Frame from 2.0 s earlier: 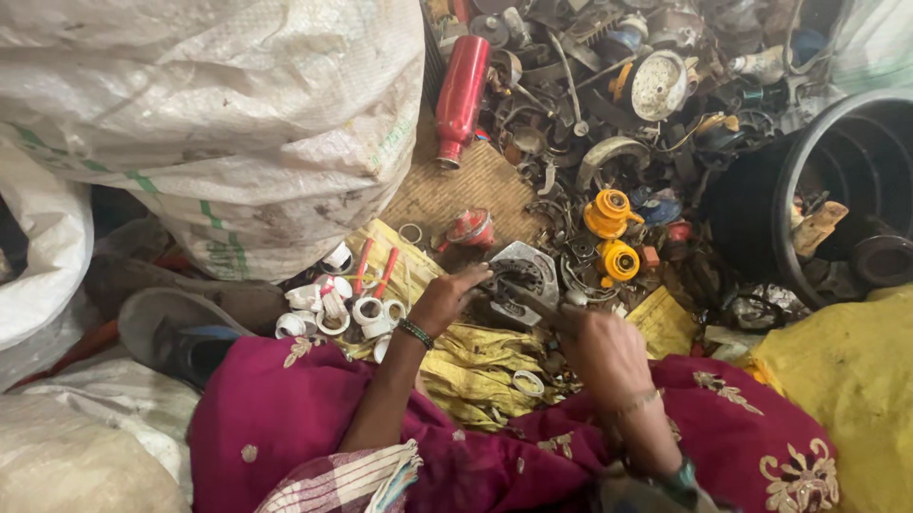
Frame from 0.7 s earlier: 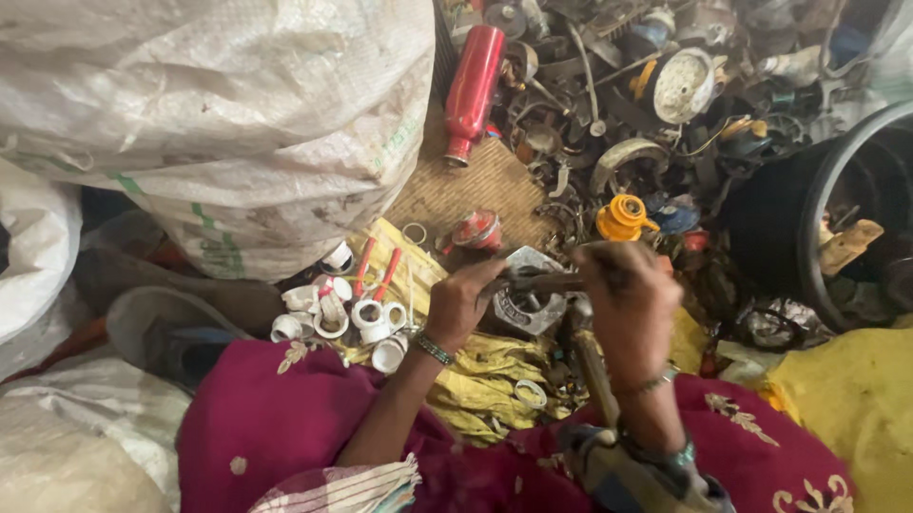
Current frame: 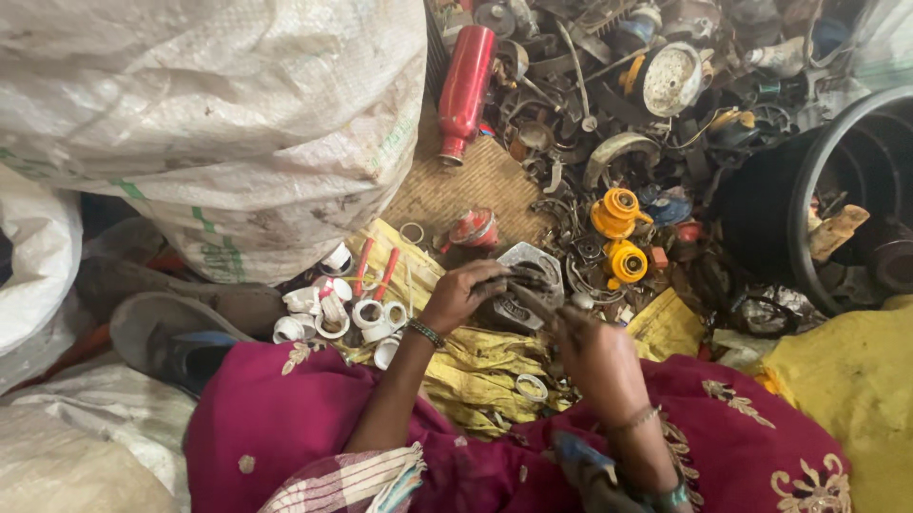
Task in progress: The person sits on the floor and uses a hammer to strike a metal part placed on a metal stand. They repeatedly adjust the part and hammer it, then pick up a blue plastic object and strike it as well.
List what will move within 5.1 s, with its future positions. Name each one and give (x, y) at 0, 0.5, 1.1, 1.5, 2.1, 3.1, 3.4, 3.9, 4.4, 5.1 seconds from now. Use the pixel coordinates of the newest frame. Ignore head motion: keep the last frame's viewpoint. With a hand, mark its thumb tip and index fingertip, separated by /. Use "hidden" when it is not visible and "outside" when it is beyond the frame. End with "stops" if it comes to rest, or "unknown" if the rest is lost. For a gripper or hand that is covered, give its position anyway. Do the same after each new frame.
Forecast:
long flat metal blade tool: (548, 315) (530, 379) (548, 377) (556, 398) (702, 404) (544, 348) (538, 348) (530, 353) (553, 356) (520, 366)
dark round metal part with perforated brackets: (516, 281) (519, 313) (526, 307) (527, 331) (743, 299) (532, 287) (512, 281) (514, 287) (483, 288) (490, 294)
left hand: (511, 286)/(513, 266) (501, 333)/(514, 298) (473, 290)/(479, 257) (471, 288)/(471, 262) (462, 286)/(461, 257) (506, 299)/(528, 278) (512, 293)/(522, 276) (481, 292)/(516, 281) (490, 287)/(475, 281) (505, 307)/(492, 285)
right hand: (560, 327)/(564, 313) (524, 387)/(524, 374) (550, 401)/(563, 371) (559, 399)/(567, 365) (684, 421)/(710, 388) (547, 379)/(560, 353) (542, 376)/(554, 350) (540, 380)/(549, 359) (562, 397)/(576, 364) (531, 402)/(553, 368)

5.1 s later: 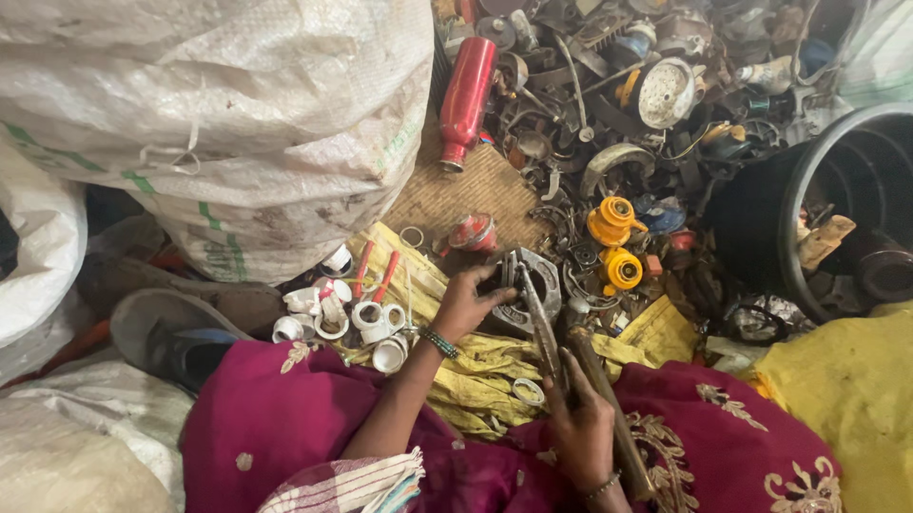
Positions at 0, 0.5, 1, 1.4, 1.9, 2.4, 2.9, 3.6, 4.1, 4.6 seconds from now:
long flat metal blade tool: (545, 339) (527, 336) (518, 350) (638, 383) (535, 371) (507, 387) (486, 456) stops
dark round metal part with perforated brackets: (508, 275) (501, 275) (494, 283) (480, 283) (475, 290) (475, 290) (494, 314) (519, 345) (505, 358) (513, 369)
left hand: (524, 286)/(510, 266) (518, 286)/(498, 256) (511, 292)/(504, 269) (493, 276)/(492, 268) (491, 285)/(490, 274) (493, 289)/(481, 275) (495, 291)/(501, 284) (527, 334)/(525, 334) (517, 340)/(514, 338) (526, 348)/(520, 352)
right hand: (549, 384)/(570, 351) (530, 373)/(547, 331) (529, 384)/(540, 344) (611, 427)/(644, 391) (546, 419)/(564, 384) (506, 422)/(521, 381) (509, 439)/(514, 407) (545, 363)/(548, 369) (530, 381)/(538, 391) (536, 395)/(537, 373)

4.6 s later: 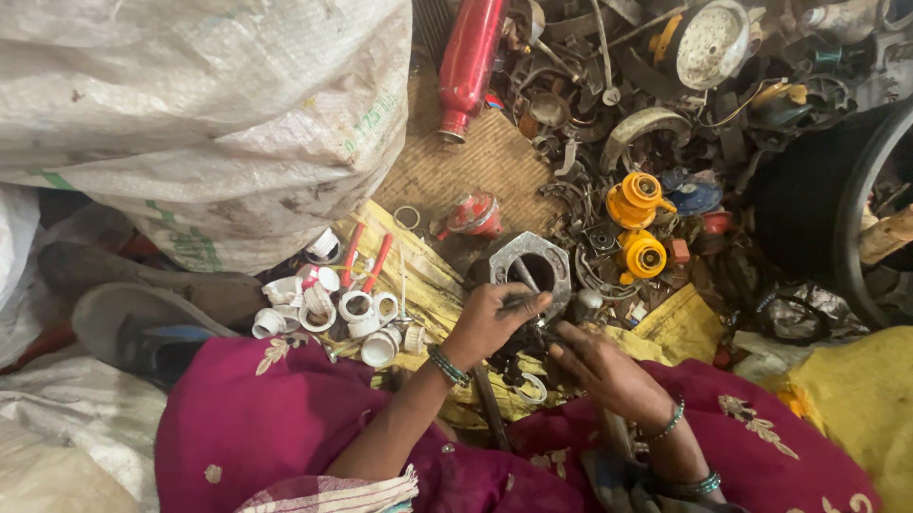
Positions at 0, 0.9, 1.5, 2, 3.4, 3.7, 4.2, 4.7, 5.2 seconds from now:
dark round metal part with perforated brackets: (531, 323) (516, 319) (534, 345) (521, 317) (519, 331) (517, 334) (527, 330) stops
left hand: (547, 301)/(539, 306) (536, 301)/(532, 308) (544, 340)/(552, 348) (538, 296)/(518, 300) (525, 286)/(521, 320) (518, 283)/(514, 317) (538, 284)/(529, 320) (505, 275)/(522, 311) (527, 358)/(541, 284)
right hand: (555, 351)/(557, 328) (547, 358)/(546, 347) (555, 372)/(540, 354) (544, 348)/(549, 335) (554, 363)/(549, 350) (555, 372)/(541, 360) (553, 363)/(549, 329) (539, 349)/(540, 329) (551, 337)/(553, 314)

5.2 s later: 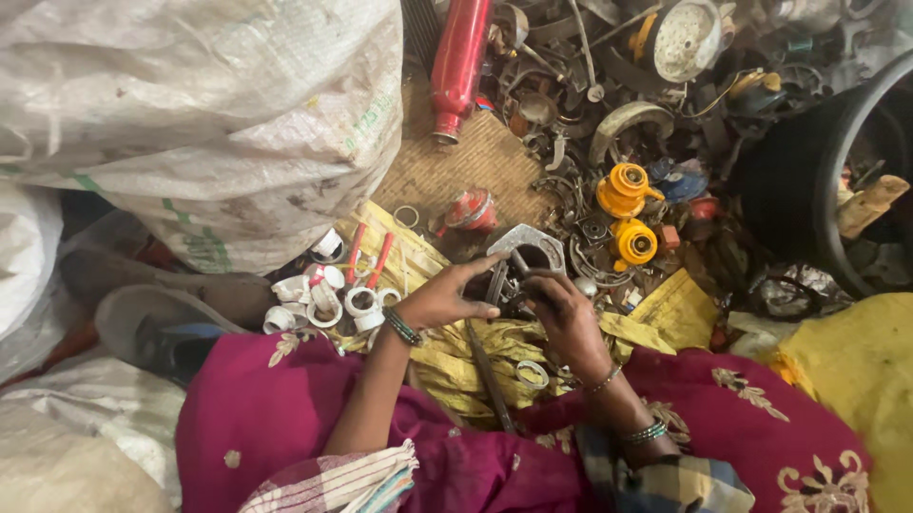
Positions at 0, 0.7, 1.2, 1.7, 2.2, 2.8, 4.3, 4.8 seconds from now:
long flat metal blade tool: (488, 376) (486, 381) (580, 322) (535, 307) (524, 313) (529, 313) (660, 308) (532, 297)
dark round metal part with perforated brackets: (506, 288) (494, 279) (488, 280) (490, 282) (492, 282) (491, 285) (488, 262) (490, 271)
left hand: (504, 317)/(516, 249) (510, 297)/(495, 260) (508, 302)/(486, 250) (516, 294)/(490, 255) (508, 303)/(495, 264) (482, 291)/(493, 255) (504, 279)/(488, 238) (495, 273)/(494, 227)
right hand: (528, 299)/(529, 277) (470, 414)/(491, 396) (555, 401)/(568, 369) (534, 362)/(552, 329) (525, 350)/(543, 306) (527, 361)/(542, 326) (607, 358)/(632, 322) (535, 331)/(543, 309)

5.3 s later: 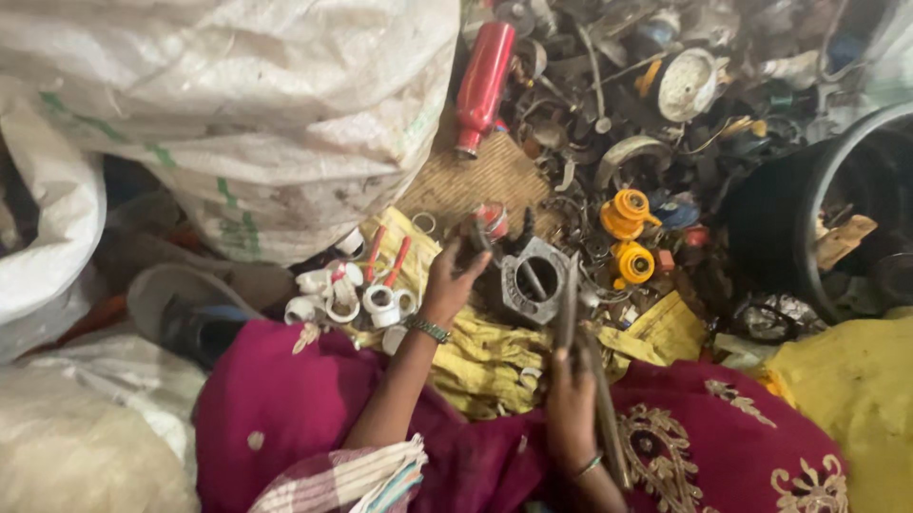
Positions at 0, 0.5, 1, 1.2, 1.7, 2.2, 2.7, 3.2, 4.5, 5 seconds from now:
long flat metal blade tool: (566, 316) (498, 343) stops
dark round metal part with perforated brackets: (496, 242) (540, 248) (555, 276) (555, 277) (540, 267) (538, 273) (539, 280) (540, 281) (515, 282) (548, 301)
left hand: (495, 246)/(482, 213) (524, 271)/(522, 239) (542, 284)/(539, 264) (516, 272)/(521, 259) (474, 257)/(501, 241) (507, 276)/(500, 248) (485, 266)/(497, 255) (498, 262)/(510, 251) (469, 245)/(477, 229) (521, 302)/(522, 244)
right hand: (557, 348)/(558, 332) (559, 334)/(574, 297) (570, 294)/(564, 285) (577, 296)/(571, 274) (570, 302)/(579, 263) (588, 293)/(573, 271) (591, 294)/(574, 287) (585, 298)/(576, 283) (547, 306)/(548, 298) (582, 293)/(577, 299)

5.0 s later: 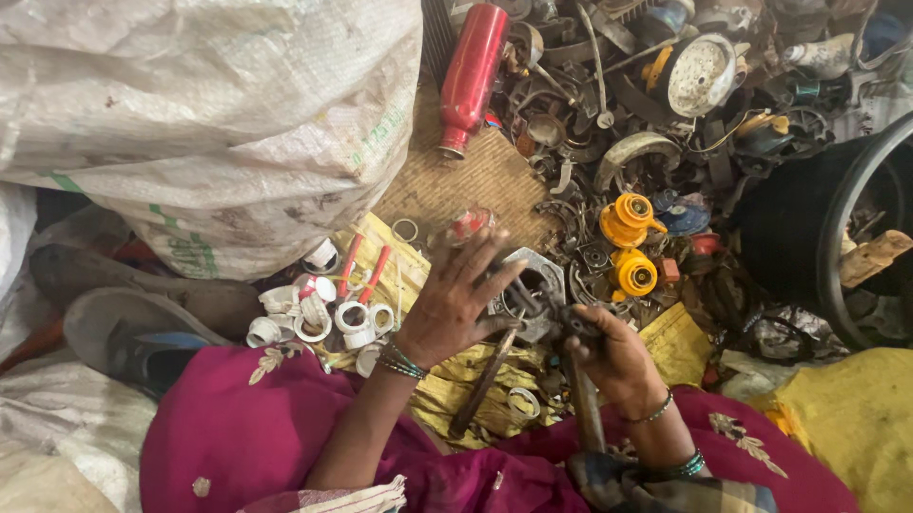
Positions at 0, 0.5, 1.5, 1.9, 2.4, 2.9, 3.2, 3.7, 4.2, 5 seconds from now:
dark round metal part with perforated brackets: (549, 313) (529, 321) (539, 335) (528, 330) (515, 304) (520, 297) (520, 304) (505, 295) (516, 307) (504, 326)
left hand: (517, 324)/(519, 260) (515, 318)/(487, 291) (503, 301)/(526, 306) (471, 268)/(511, 281) (501, 290)/(506, 268) (511, 292)/(510, 257) (516, 301)/(507, 272) (451, 268)/(508, 267) (498, 284)/(518, 312) (481, 290)/(505, 300)
right hand: (588, 306)/(582, 313) (585, 321)/(567, 327) (582, 345)/(565, 331) (556, 364)/(540, 346) (538, 353)/(529, 324) (542, 336)/(534, 317) (540, 341)/(533, 331) (598, 320)/(585, 290) (565, 324)/(573, 308) (528, 340)/(542, 313)

